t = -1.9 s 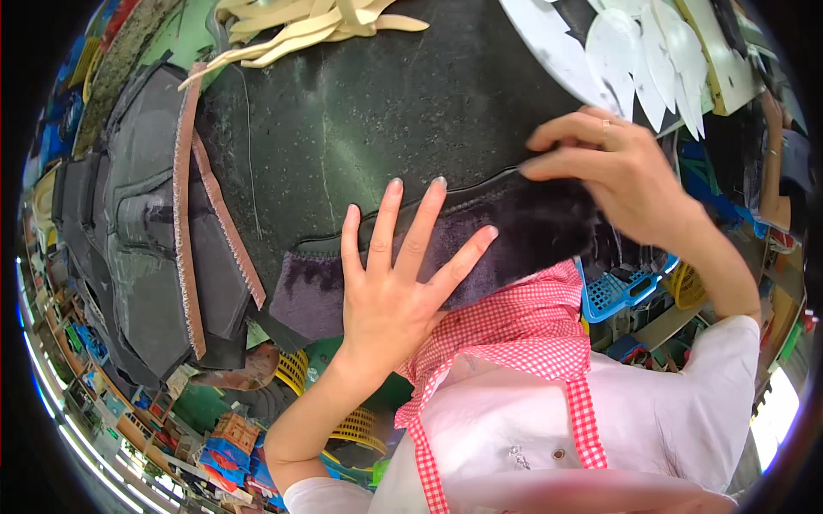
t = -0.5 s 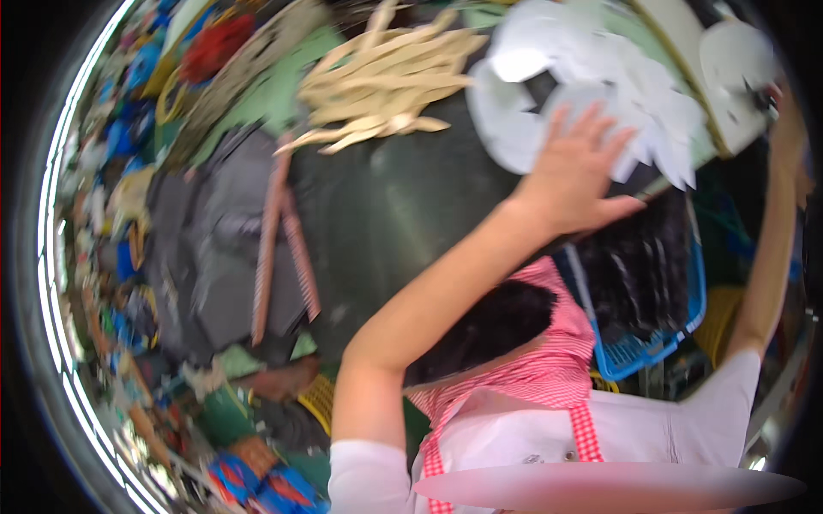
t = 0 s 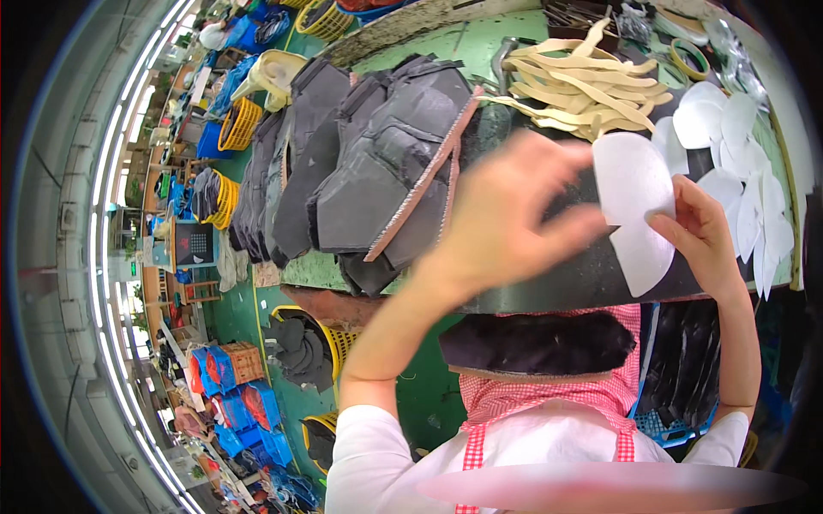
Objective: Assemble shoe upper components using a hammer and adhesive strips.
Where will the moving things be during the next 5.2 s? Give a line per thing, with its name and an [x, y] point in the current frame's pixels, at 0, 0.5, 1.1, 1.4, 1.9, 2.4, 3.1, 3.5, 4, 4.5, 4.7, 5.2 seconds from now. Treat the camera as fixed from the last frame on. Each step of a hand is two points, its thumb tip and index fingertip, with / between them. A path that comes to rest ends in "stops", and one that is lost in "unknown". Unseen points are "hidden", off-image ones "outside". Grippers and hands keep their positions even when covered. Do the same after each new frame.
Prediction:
dark fur-lined shoe upper: [396, 157] [398, 138] [375, 147] [364, 167] [343, 203] [326, 202] [494, 238] [500, 234] [532, 272] [539, 310] [532, 321] [520, 307]
white notched heel stiffener: [635, 208] [428, 256] [460, 128] [448, 117] [478, 44] [498, 359] [551, 259] [552, 245] [544, 322] [537, 326] [526, 324] [487, 291]
left hand: [579, 207]/[567, 152] [366, 203]/[340, 164] [356, 152]/[375, 126] [406, 207]/[409, 212] [278, 210]/[280, 164] [285, 191]/[299, 169] [470, 260]/[484, 266] [476, 262]/[497, 265] [479, 344]/[479, 324] [504, 344]/[511, 322] [504, 305]/[499, 291] [478, 306]/[487, 294]
right hand: [650, 225]/[645, 201] [433, 256]/[416, 239] [445, 140]/[438, 134] [430, 116]/[419, 102] [475, 53]/[453, 64] [504, 326]/[500, 314] [531, 290]/[532, 259] [525, 276]/[529, 251] [569, 283]/[594, 251] [559, 288]/[571, 264] [565, 307]/[573, 291] [519, 273]/[527, 251]

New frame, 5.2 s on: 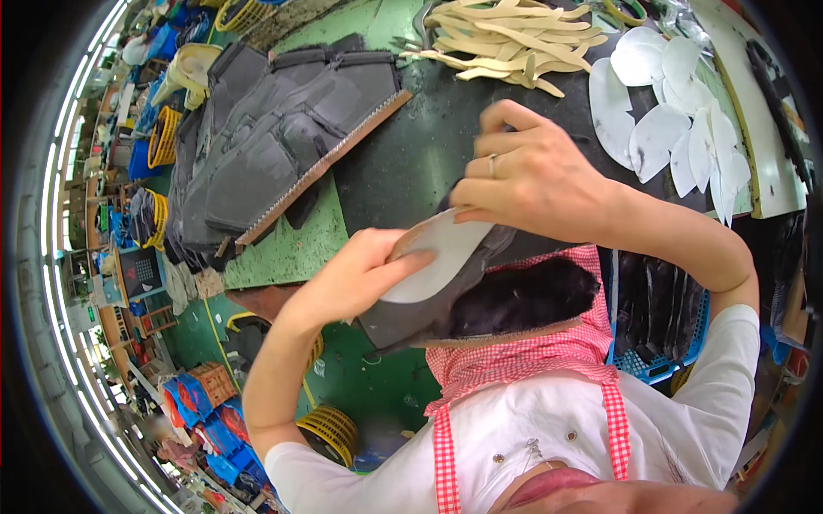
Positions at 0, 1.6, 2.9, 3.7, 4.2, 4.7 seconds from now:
dark fur-lined shoe upper: [476, 263] [497, 236] [491, 256] [526, 255] [517, 252] [520, 228]
white notched heel stiffener: [437, 254] [549, 288] [549, 288] [549, 288] [549, 288] [527, 256]
beige wavy foam strip: hidden [639, 49] [498, 225] [517, 225] [515, 218] [515, 210]
left hand: [431, 267]/[439, 253] [633, 136]/[598, 121] [468, 289]/[483, 267] [521, 319]/[534, 250] [503, 298]/[529, 243] [486, 277]/[516, 247]
right hand: [470, 223]/[475, 198] [666, 11]/[659, 16] [494, 225]/[502, 216] [590, 216]/[599, 210] [588, 228]/[604, 203] [565, 282]/[550, 257]

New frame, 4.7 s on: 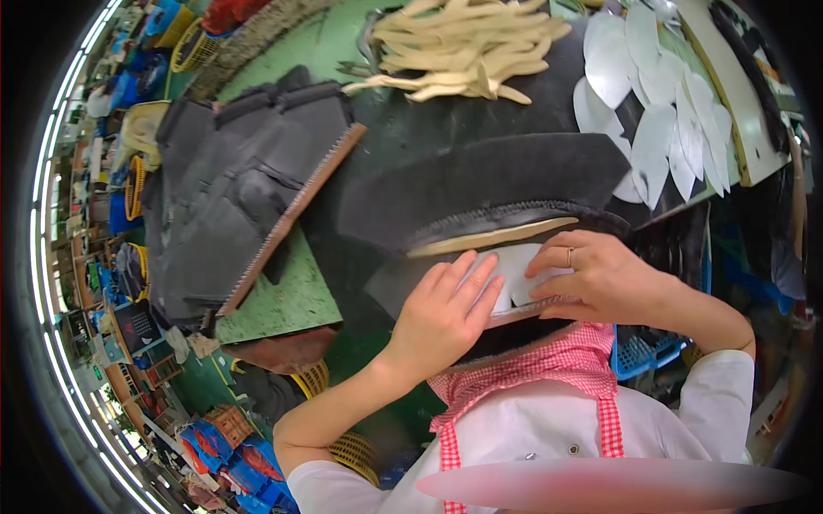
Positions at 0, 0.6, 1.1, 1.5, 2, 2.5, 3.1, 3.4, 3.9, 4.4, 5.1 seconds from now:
dark fur-lined shoe upper: [502, 257] [495, 291] [473, 288] [469, 309] [500, 299] [501, 298] [499, 302] [501, 331] [497, 321] stops
white notched heel stiffener: [514, 276] [516, 296] [517, 312] [517, 312] [517, 312] [517, 312] hidden hidden hidden hidden hidden
white notched heel stiffener: hidden hidden hidden hidden hidden hidden hidden hidden [674, 123] [662, 122] [628, 121]
left hand: [475, 309]/[500, 276] [504, 322]/[506, 291] [406, 269]/[406, 242] [371, 260]/[399, 253] [451, 338]/[422, 259] [527, 294]/[545, 235] [502, 332]/[544, 272] [508, 358]/[522, 312] [638, 234]/[661, 194] [436, 149]/[443, 122] [172, 231]/[179, 219]
right hand: [556, 305]/[537, 283] [542, 288]/[533, 265] [527, 292]/[476, 251] [501, 315]/[469, 283] [601, 272]/[580, 224] [577, 243]/[566, 225] [553, 254]/[564, 242] [566, 295]/[566, 283] [674, 98]/[680, 97] unknown

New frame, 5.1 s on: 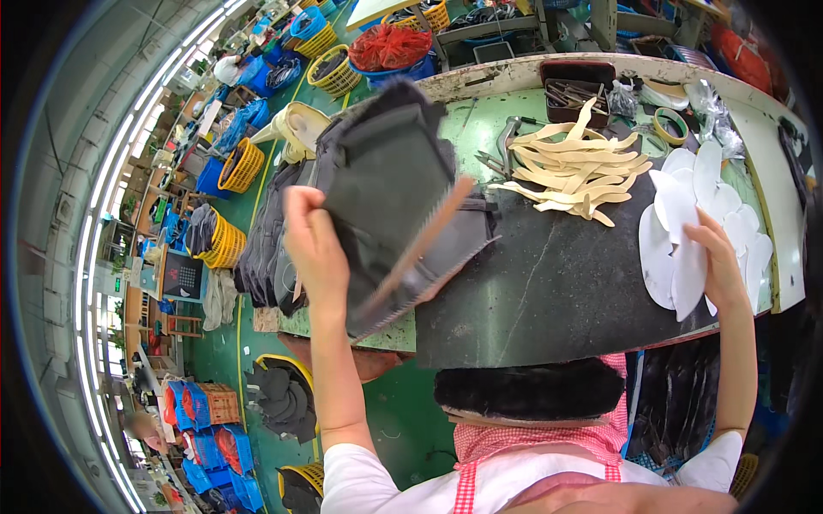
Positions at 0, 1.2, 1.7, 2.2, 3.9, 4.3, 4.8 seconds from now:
dark fur-lined shoe upper: [392, 206] [500, 291] [517, 291] [531, 337] [557, 335] [559, 320] [559, 320]
white notched heel stiffener: [682, 244] [529, 296] [541, 284] [521, 370] [555, 335] [568, 319] [568, 319]
left hand: [318, 210]/[327, 204] [475, 324]/[489, 317] [499, 324]/[505, 315] [475, 393]/[480, 374] [527, 318]/[529, 319] [542, 215]/[523, 176] [552, 195]/[538, 186]
right hand: [691, 223]/[678, 202] [532, 337]/[532, 288] [537, 319]/[540, 275] [561, 316]/[576, 292] [584, 259]/[585, 253] [555, 206]/[559, 190] [559, 193]/[560, 184]

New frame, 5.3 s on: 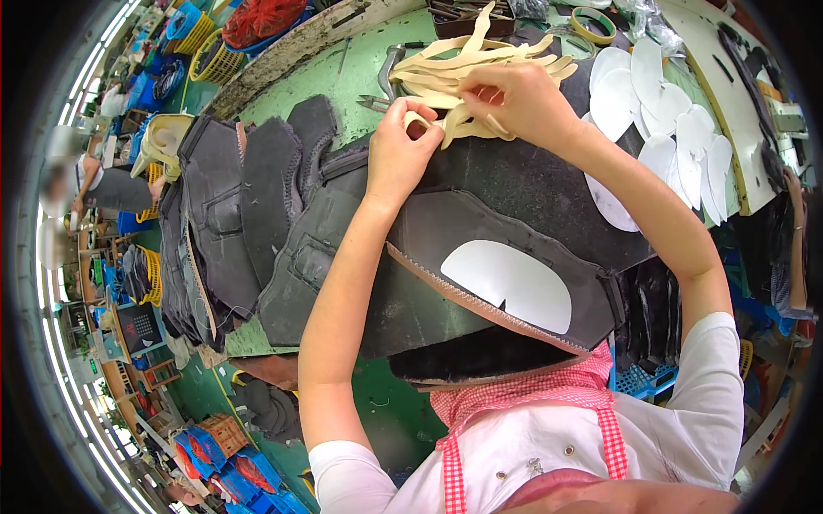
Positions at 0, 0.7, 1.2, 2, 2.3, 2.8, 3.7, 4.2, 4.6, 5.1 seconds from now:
dark fur-lined shoe upper: [502, 267] [502, 267] [502, 267] [502, 267] [502, 267] [513, 312] [518, 315] [520, 309] [516, 310] [513, 307]
beige wavy foam strip: [460, 109] [505, 79] [607, 82] [615, 55] [660, 92] [501, 279] [509, 275] [511, 277] [506, 271] [509, 264]
left hand: [443, 126]/[430, 119] [452, 134]/[443, 131] [476, 228]/[468, 169] [465, 94]/[494, 72] [411, 225]/[435, 188] [468, 337]/[481, 321] [486, 342]/[519, 293] [471, 336]/[505, 294] [473, 287]/[480, 270] [368, 399]/[359, 399]
right hand: [471, 101]/[466, 90] [514, 62]/[503, 70] [684, 43]/[685, 57] [686, 18]/[681, 21] [670, 94]/[661, 110] [492, 279]/[496, 270] [553, 267]/[574, 247] [601, 265]/[610, 257] [551, 291]/[549, 275] [559, 340]/[534, 305]

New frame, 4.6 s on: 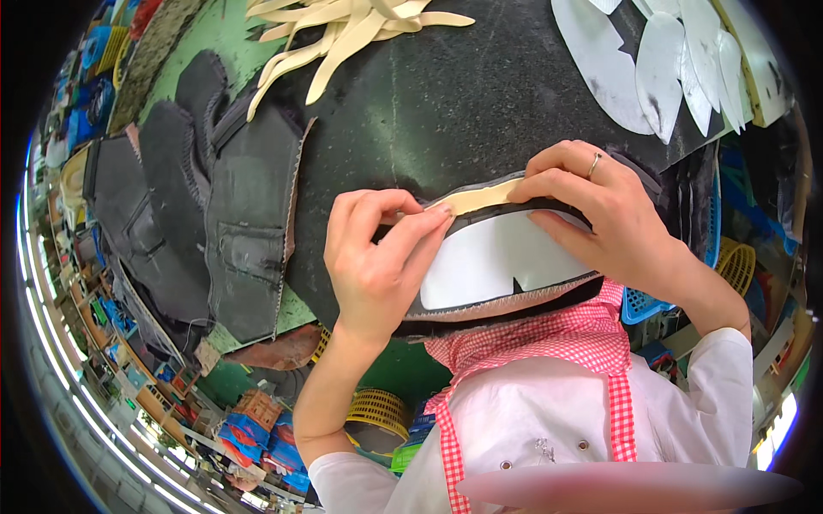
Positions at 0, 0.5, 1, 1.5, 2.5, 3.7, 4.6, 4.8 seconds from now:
dark fur-lined shoe upper: [499, 244] [496, 242] [458, 231] [464, 190] [424, 159] [456, 280] [475, 251] [502, 240]
white notched heel stiffener: [508, 257] [508, 257] [464, 212] [454, 208] [397, 187] hidden hidden hidden
beige wavy foam strip: [476, 198] [477, 189] [453, 177] [438, 151] [378, 60] hidden hidden hidden
left hand: [437, 225]/[439, 204] [352, 376]/[343, 378] [332, 375]/[346, 367] [323, 324]/[330, 307] [333, 272]/[343, 215] [344, 293]/[313, 282] [459, 313]/[422, 214] [508, 317]/[459, 196]
right hand: [541, 218]/[535, 198] [558, 277]/[521, 242] [545, 211]/[530, 190] [534, 142]/[522, 111] [594, 194]/[495, 140] [530, 279]/[532, 262] [542, 292]/[505, 265] [616, 218]/[611, 139]

